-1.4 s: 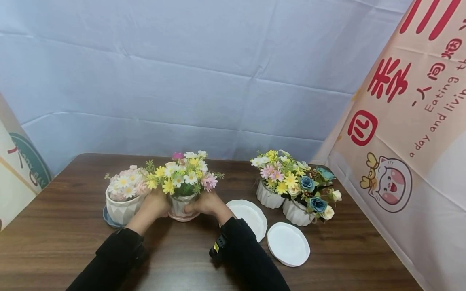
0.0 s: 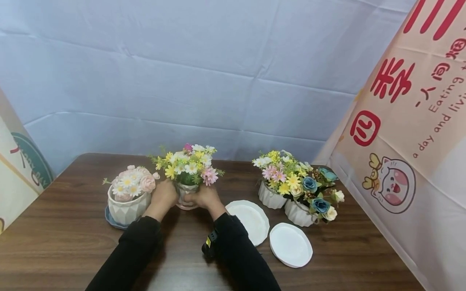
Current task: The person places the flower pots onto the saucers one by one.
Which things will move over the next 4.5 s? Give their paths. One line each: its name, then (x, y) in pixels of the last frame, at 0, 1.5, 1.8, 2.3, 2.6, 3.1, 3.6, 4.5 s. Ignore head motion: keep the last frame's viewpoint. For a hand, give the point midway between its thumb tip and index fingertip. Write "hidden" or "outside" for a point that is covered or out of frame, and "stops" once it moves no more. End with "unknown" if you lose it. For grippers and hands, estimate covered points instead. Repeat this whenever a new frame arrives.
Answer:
left hand: (180, 192) (179, 191) (179, 189) (179, 192) (180, 196) (181, 202) (188, 208) (202, 221)
right hand: (196, 190) (194, 183) (194, 183) (197, 183) (201, 186) (211, 199) (213, 201) (226, 208)

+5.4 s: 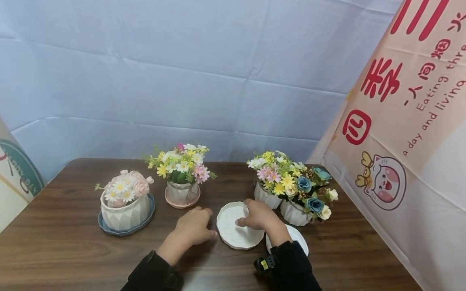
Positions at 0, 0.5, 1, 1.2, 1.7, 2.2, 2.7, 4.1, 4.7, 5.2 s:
large white scalloped saucer: (240, 226) (240, 225) (241, 225) (241, 225) (239, 225) (239, 225) (239, 225) (231, 204) (228, 202) (227, 202)
left hand: (219, 224) (224, 224) (224, 223) (223, 222) (221, 222) (221, 222) (221, 222) (215, 203) stops
right hand: (245, 212) (258, 208) (270, 207) (275, 206) (276, 197) (274, 190) (275, 191) (278, 197) (275, 193) (275, 188)

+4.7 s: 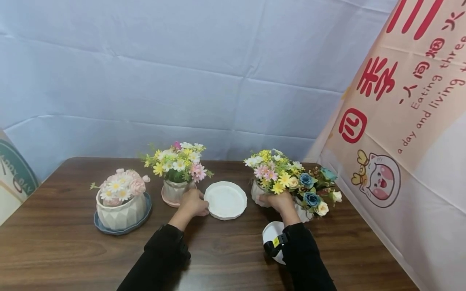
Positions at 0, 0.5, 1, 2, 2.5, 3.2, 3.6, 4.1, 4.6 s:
white ribbed pot of yellow and pink daisies: (269, 179) (269, 178) (264, 174) (242, 171) (230, 176) (225, 182) stops
right hand: (272, 191) (272, 186) (266, 181) (241, 183) (231, 188) (227, 192) (227, 192) (227, 190) (230, 188)

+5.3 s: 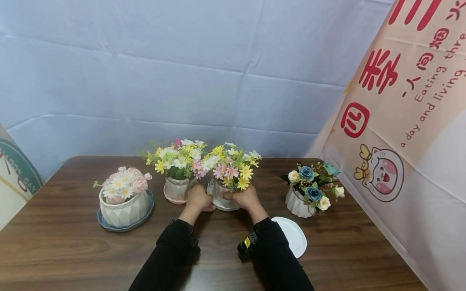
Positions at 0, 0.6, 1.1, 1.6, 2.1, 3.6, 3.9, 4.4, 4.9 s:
left hand: (215, 197) (217, 201) (221, 211) (221, 218) (234, 223) (258, 228) (261, 229) (266, 231) (269, 230)
right hand: (233, 185) (237, 188) (245, 206) (249, 208) (265, 208) (303, 210) (312, 208) (316, 202) (313, 197)

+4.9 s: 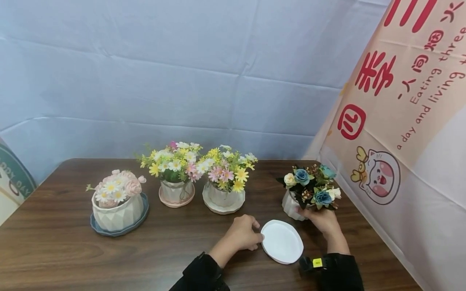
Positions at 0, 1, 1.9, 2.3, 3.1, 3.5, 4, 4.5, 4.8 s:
small white saucer: (282, 242) (283, 242) (274, 229) (267, 224) stops
white pot of blue and cream roses: (305, 192) (305, 192) (304, 192) (304, 191) (305, 191) (304, 191) (305, 189) (295, 192) (288, 194)
left hand: (265, 234) (268, 237) (260, 224) (254, 221) (252, 218) stops
right hand: (309, 200) (310, 202) (309, 202) (308, 202) (309, 201) (308, 200) (307, 198) (299, 198) (292, 203)

